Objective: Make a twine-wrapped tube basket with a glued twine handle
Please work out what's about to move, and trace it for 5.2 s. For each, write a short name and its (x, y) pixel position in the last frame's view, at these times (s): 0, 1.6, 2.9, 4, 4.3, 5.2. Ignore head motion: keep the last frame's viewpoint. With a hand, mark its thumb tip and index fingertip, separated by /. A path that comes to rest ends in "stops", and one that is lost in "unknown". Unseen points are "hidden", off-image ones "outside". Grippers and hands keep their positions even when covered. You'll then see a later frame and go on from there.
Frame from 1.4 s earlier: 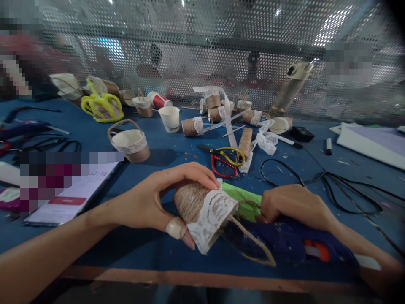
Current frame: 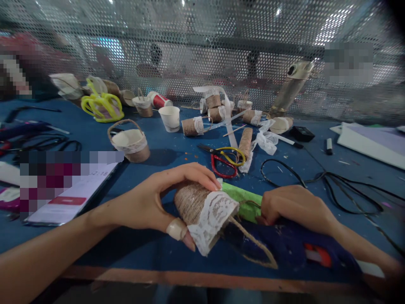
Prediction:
twine-wrapped cup basket with lace trim and twine handle: (206, 215) (200, 205) (200, 201) (197, 224) (194, 215) (198, 204)
dark blue hot glue gun: (301, 247) (320, 228) (266, 215) (252, 219) stops
left hand: (188, 264)/(216, 195) (184, 247)/(207, 180) (175, 195)/(211, 172) (174, 280)/(213, 197) (178, 266)/(203, 184) (187, 260)/(207, 175)
right hand: (266, 213)/(271, 232) (291, 220)/(297, 220) (279, 212)/(264, 207) (265, 198)/(264, 202) (251, 215)/(248, 218) (247, 217)/(242, 221)

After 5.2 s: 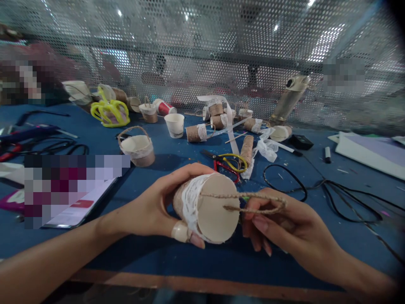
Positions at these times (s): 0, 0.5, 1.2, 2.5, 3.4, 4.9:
twine-wrapped cup basket with lace trim and twine handle: (208, 207) (209, 214) (207, 203) (218, 211) (222, 213) (224, 211)
left hand: (199, 258)/(217, 180) (198, 269)/(222, 186) (203, 244)/(219, 176) (225, 220)/(230, 216) (222, 218)/(231, 221) (223, 219)/(231, 221)
right hand: (253, 219)/(248, 223) (261, 201)/(266, 227) (253, 209)/(252, 221) (238, 212)/(237, 225) (237, 217)/(237, 229) (241, 220)/(240, 228)

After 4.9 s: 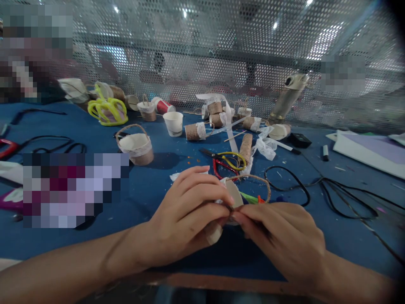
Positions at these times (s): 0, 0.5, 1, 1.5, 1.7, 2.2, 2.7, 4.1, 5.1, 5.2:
twine-wrapped cup basket with lace trim and twine handle: (223, 208) (220, 209) (222, 208) (222, 206) (221, 211) (221, 210) (221, 214) (219, 212) (219, 216) (219, 216)
left hand: (223, 216)/(230, 218) (212, 203)/(218, 205) (228, 203)/(233, 191) (219, 241)/(228, 180) (217, 245)/(229, 185) (217, 243)/(228, 184) (217, 246)/(231, 189) (214, 245)/(230, 187) (216, 250)/(233, 193) (214, 248)/(232, 193)
right hand: (240, 217)/(239, 225) (240, 215)/(238, 221) (247, 207)/(247, 217) (265, 195)/(269, 213) (253, 198)/(253, 198) (256, 194)/(248, 196) (255, 196)/(249, 200) (254, 200)/(248, 203) stops

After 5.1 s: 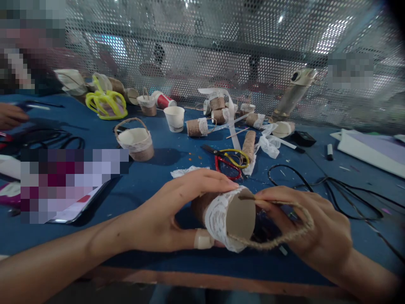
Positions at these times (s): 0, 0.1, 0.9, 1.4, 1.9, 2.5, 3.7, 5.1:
twine-wrapped cup basket with lace trim and twine handle: (225, 217) (225, 217) (225, 216) (228, 224) (233, 230) (230, 225) (231, 229) (230, 226)
left hand: (222, 254)/(242, 193) (220, 251)/(241, 193) (221, 251)/(241, 191) (228, 253)/(250, 206) (234, 251)/(252, 216) (229, 261)/(247, 208) (230, 251)/(247, 213) (228, 242)/(245, 209)
right hand: (263, 203)/(256, 205) (262, 201)/(257, 203) (263, 203)/(256, 205) (252, 205)/(249, 199) (254, 206)/(252, 212) (249, 206)/(247, 208) (250, 207)/(248, 212) (246, 209)/(247, 213)

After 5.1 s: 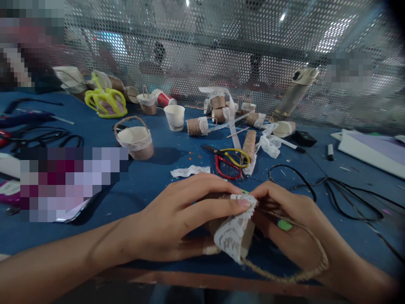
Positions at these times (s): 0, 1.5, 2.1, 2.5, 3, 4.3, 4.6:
twine-wrapped cup basket with lace trim and twine handle: (230, 226) (231, 229) (230, 230) (230, 230) (230, 231) (233, 236) (232, 236)
left hand: (229, 243)/(247, 209) (228, 251)/(248, 209) (228, 243)/(247, 212) (227, 247)/(247, 213) (228, 249)/(250, 212) (231, 252)/(250, 220) (231, 252)/(248, 221)
right hand: (247, 209)/(248, 213) (250, 211)/(268, 226) (249, 212)/(265, 229) (250, 211)/(261, 230) (250, 211)/(269, 231) (247, 218)/(257, 237) (247, 217)/(257, 234)

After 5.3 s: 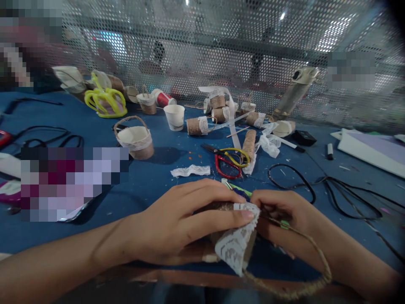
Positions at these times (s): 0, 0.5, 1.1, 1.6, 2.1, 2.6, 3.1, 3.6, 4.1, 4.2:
twine-wrapped cup basket with lace trim and twine handle: (233, 236) (232, 235) (231, 229) (231, 229) (231, 233) (231, 231) (229, 230) (228, 222) (222, 193) (223, 195)
left hand: (232, 251)/(249, 221) (230, 258)/(249, 217) (229, 260)/(250, 208) (230, 257)/(251, 208) (229, 261)/(250, 218) (227, 254)/(248, 212) (226, 257)/(246, 211) (225, 257)/(247, 202) (217, 234)/(222, 166) (215, 233)/(223, 168)
right hand: (244, 228)/(261, 233) (242, 223)/(262, 231) (246, 210)/(261, 224) (246, 216)/(263, 229) (247, 211)/(259, 229) (250, 215)/(262, 230) (250, 219)/(262, 229) (244, 220)/(253, 221) (264, 197)/(258, 198) (263, 191)/(254, 192)

